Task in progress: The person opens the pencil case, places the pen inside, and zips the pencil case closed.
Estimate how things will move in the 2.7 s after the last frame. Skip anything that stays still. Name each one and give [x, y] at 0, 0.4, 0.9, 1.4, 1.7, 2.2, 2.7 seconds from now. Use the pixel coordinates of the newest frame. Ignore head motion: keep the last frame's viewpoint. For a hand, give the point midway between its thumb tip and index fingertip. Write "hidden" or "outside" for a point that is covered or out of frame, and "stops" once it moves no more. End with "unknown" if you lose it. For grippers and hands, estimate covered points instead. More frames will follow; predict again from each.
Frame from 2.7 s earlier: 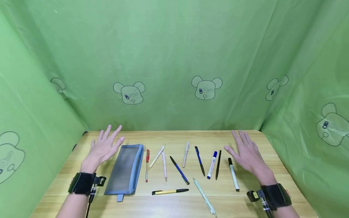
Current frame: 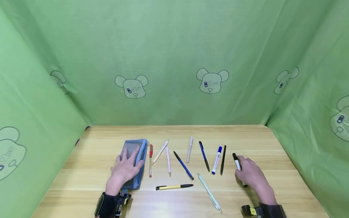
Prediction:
white marker with black cap: [239, 168] [239, 168] [238, 165] [233, 162] [227, 160] [212, 158] [192, 158]
right hand: [239, 163] [238, 163] [239, 160] [234, 157] [227, 155] [213, 154] [193, 154]

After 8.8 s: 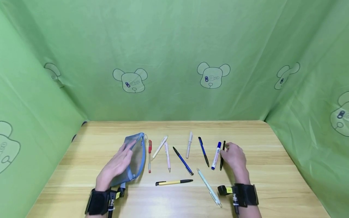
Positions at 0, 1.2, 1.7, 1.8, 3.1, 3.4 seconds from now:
slim black pen: [222, 156] [226, 156] [221, 150] [217, 150] [184, 150] hidden
right hand: [226, 148] [227, 150] [222, 143] [217, 143] [184, 145] unknown

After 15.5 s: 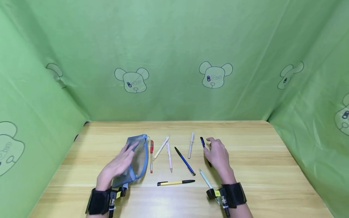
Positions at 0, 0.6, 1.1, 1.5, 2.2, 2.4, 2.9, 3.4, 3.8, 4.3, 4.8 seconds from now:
blue and black capped pen: [206, 151] [206, 151] [206, 150] [201, 148] [186, 152] [182, 153] [166, 157] [154, 158] [147, 156] [138, 157] hidden
right hand: [207, 143] [208, 149] [208, 149] [203, 147] [187, 151] [184, 151] [168, 156] [155, 156] [148, 155] [141, 154] [144, 154]

